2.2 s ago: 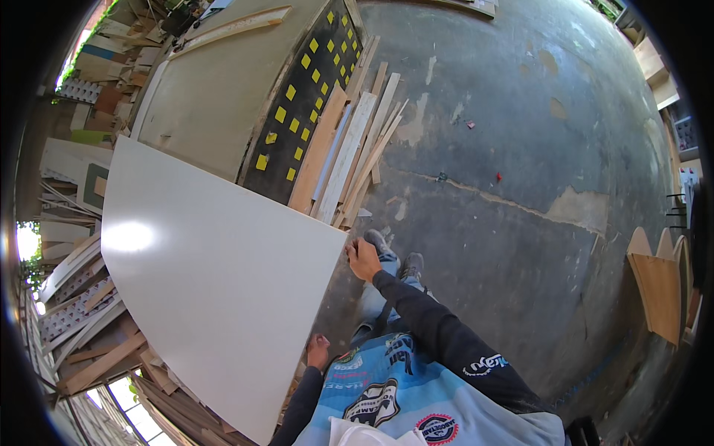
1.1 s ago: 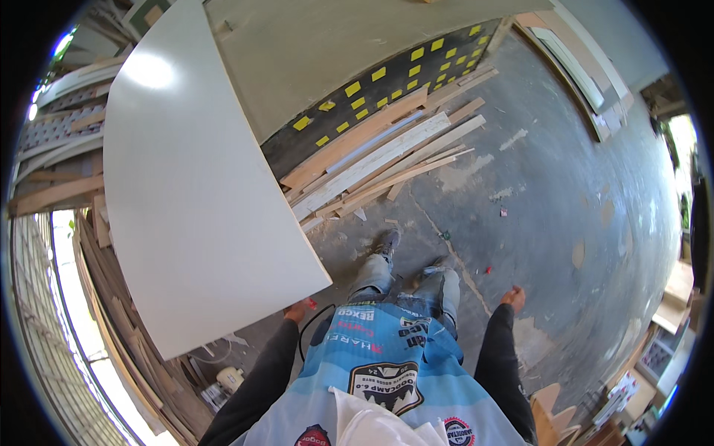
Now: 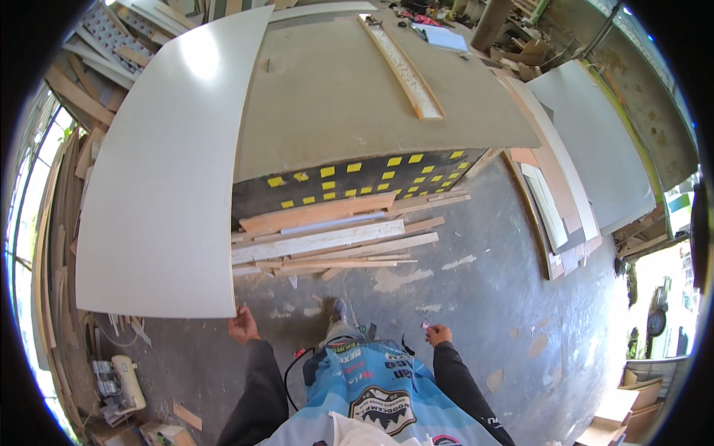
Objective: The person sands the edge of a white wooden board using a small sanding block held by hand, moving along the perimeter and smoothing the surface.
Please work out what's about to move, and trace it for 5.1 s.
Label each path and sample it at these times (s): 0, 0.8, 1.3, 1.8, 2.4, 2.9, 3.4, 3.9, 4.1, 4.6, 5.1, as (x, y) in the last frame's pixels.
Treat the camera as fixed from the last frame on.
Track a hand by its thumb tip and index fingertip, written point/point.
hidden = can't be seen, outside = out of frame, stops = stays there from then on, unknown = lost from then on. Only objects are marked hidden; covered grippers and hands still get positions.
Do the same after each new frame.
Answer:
left hand: (226, 314)/(227, 309) (229, 322)/(236, 316) (242, 314)/(246, 313) (270, 321)/(273, 325) (245, 332)/(247, 331) (247, 391)/(249, 390) (243, 394)/(246, 394) (235, 359)/(237, 358) (246, 348)/(246, 346) (302, 291)/(304, 292) (347, 311)/(344, 316)
right hand: (430, 330)/(427, 329) (411, 325)/(408, 327) (407, 309)/(406, 311) (422, 313)/(415, 310) (410, 317)/(406, 312) (246, 318)/(246, 318) (246, 315)/(245, 319) (248, 345)/(249, 348) (269, 344)/(269, 343) (325, 285)/(324, 281) (462, 366)/(460, 368)

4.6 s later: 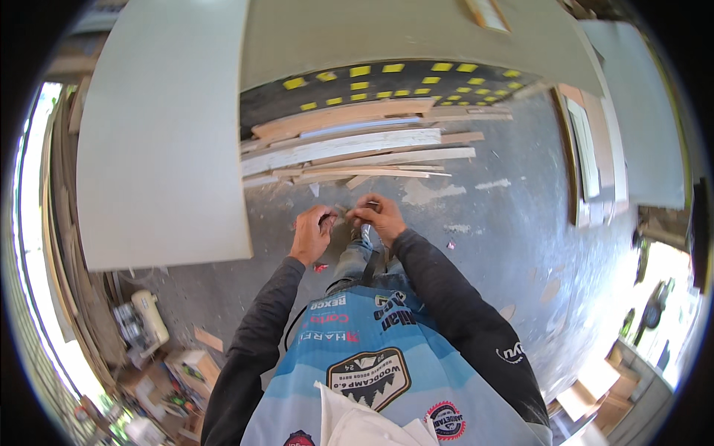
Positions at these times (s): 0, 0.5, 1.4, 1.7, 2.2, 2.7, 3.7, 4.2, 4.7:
small sanding block: hidden hidden outside outside outside outside (586, 20) (625, 85) (651, 185)
left hand: (331, 218)/(334, 218) (384, 243)/(379, 246) (530, 175)/(523, 178) (559, 151)/(554, 154) (592, 75)/(587, 75) outside (573, 17)/(568, 16) (612, 86)/(606, 82) (635, 185)/(632, 186)
right hand: (360, 210)/(358, 205) (488, 304)/(485, 305) (548, 217)/(546, 217) (570, 180)/(568, 181) (577, 140)/(576, 141) (584, 120)/(584, 123) (577, 32)/(570, 38) (611, 77)/(604, 80) (635, 173)/(624, 185)

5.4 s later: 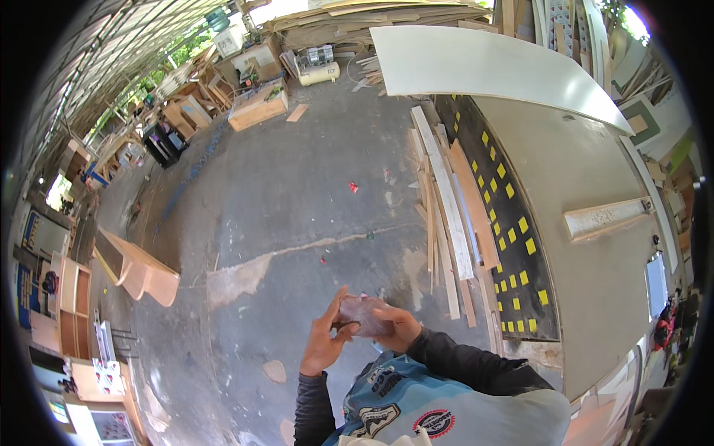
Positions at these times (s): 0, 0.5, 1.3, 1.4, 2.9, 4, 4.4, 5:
small sanding block: (364, 316) (334, 174) (412, 99) (415, 99) (406, 100) (416, 101) (451, 102) (461, 99)
large white wooden board: (508, 67) (508, 67) (508, 67) (508, 67) (461, 73) (467, 68) (470, 67) (471, 61)
left hand: (358, 327)/(343, 289) (288, 227)/(281, 213) (387, 75)/(388, 75) (390, 76)/(391, 77) (458, 94)/(460, 85) stops
right hand: (378, 310)/(351, 303) (334, 190)/(329, 186) (402, 105)/(417, 109) (404, 104)/(419, 109) (390, 99)/(403, 109) (415, 105)/(418, 110) (450, 107)/(450, 113) (456, 102)/(456, 110)

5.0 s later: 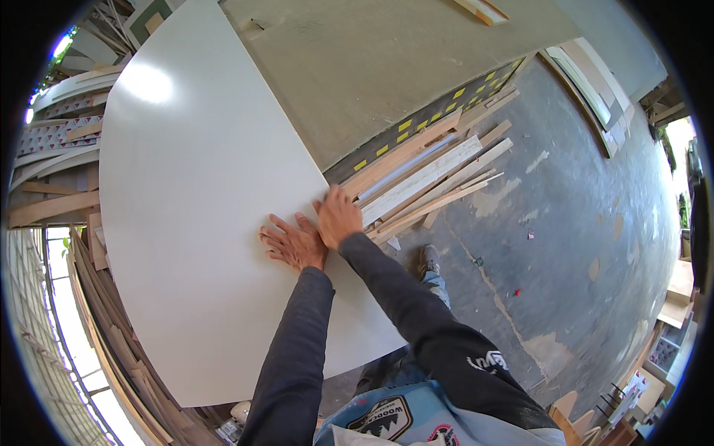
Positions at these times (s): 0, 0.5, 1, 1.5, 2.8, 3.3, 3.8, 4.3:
small sanding block: (335, 195) (399, 299) (460, 245) (484, 213) (281, 139) (298, 175) (276, 140) (247, 56)
large white wooden board: (206, 201) (183, 214) outside outside (144, 158) (161, 148) (157, 144) (145, 95)
left hand: (297, 217)/(269, 219) (298, 219)/(274, 217) outside unknown
right hand: (319, 211)/(334, 207) (389, 309)/(395, 292) (463, 239)/(458, 242) (482, 200)/(475, 210) (294, 152)/(269, 139) (303, 170)/(273, 154) (282, 140)/(265, 115) (244, 55)/(248, 61)

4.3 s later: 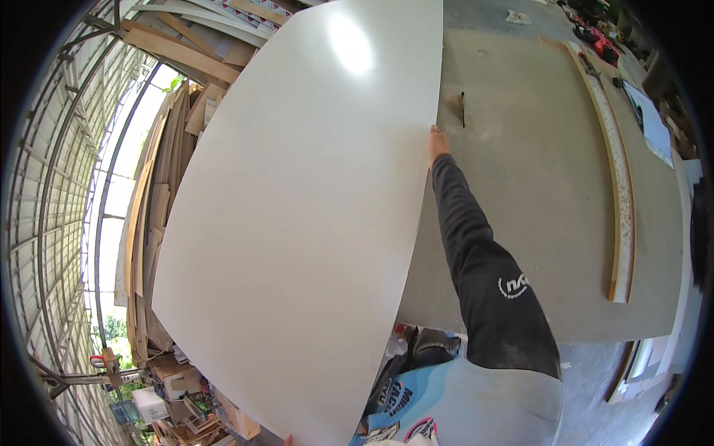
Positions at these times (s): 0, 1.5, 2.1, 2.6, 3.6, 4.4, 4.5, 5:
small sanding block: (435, 133) (427, 169) (419, 251) (396, 312) (385, 398) (419, 325) (446, 341) (509, 436)
large white wooden board: (312, 195) (323, 191) (324, 247) (304, 292) (301, 255) (318, 206) (313, 214) (323, 65)
left hand: (299, 424)/(305, 418) (300, 438)/(310, 432) (309, 417)/(318, 409) (317, 406)/(326, 398) (339, 396)/(349, 385) (351, 320)/(362, 314) (350, 324)/(362, 321) (389, 359)/(387, 363)
right hand: (433, 133)/(432, 135) (420, 170)/(427, 166) (407, 249)/(415, 241) (387, 309)/(396, 299) (375, 393)/(384, 388) (413, 328)/(419, 318) (445, 343)/(446, 336) (514, 432)/(511, 433)

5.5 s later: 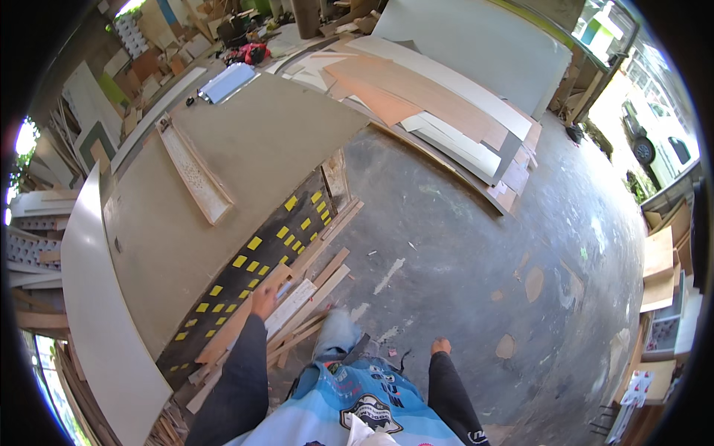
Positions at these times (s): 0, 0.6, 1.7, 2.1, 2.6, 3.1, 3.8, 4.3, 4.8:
small sanding block: hidden hidden (421, 91) (360, 78) (285, 73) (229, 76) (160, 82) (125, 137) (112, 172)
left hand: (272, 290)/(273, 295) (382, 181)/(379, 186) (329, 73)/(332, 75) (293, 40)/(295, 43) (250, 35)/(252, 37) (206, 63)/(208, 65) (156, 77)/(158, 82) (124, 135)/(125, 140) (111, 170)/(112, 175)
right hand: (433, 340)/(433, 339) (467, 309)/(466, 313) (416, 91)/(420, 94) (380, 93)/(384, 95) (324, 70)/(328, 71) (227, 75)/(228, 77) (162, 83)/(162, 86) (121, 130)/(124, 130) (114, 165)/(117, 167)

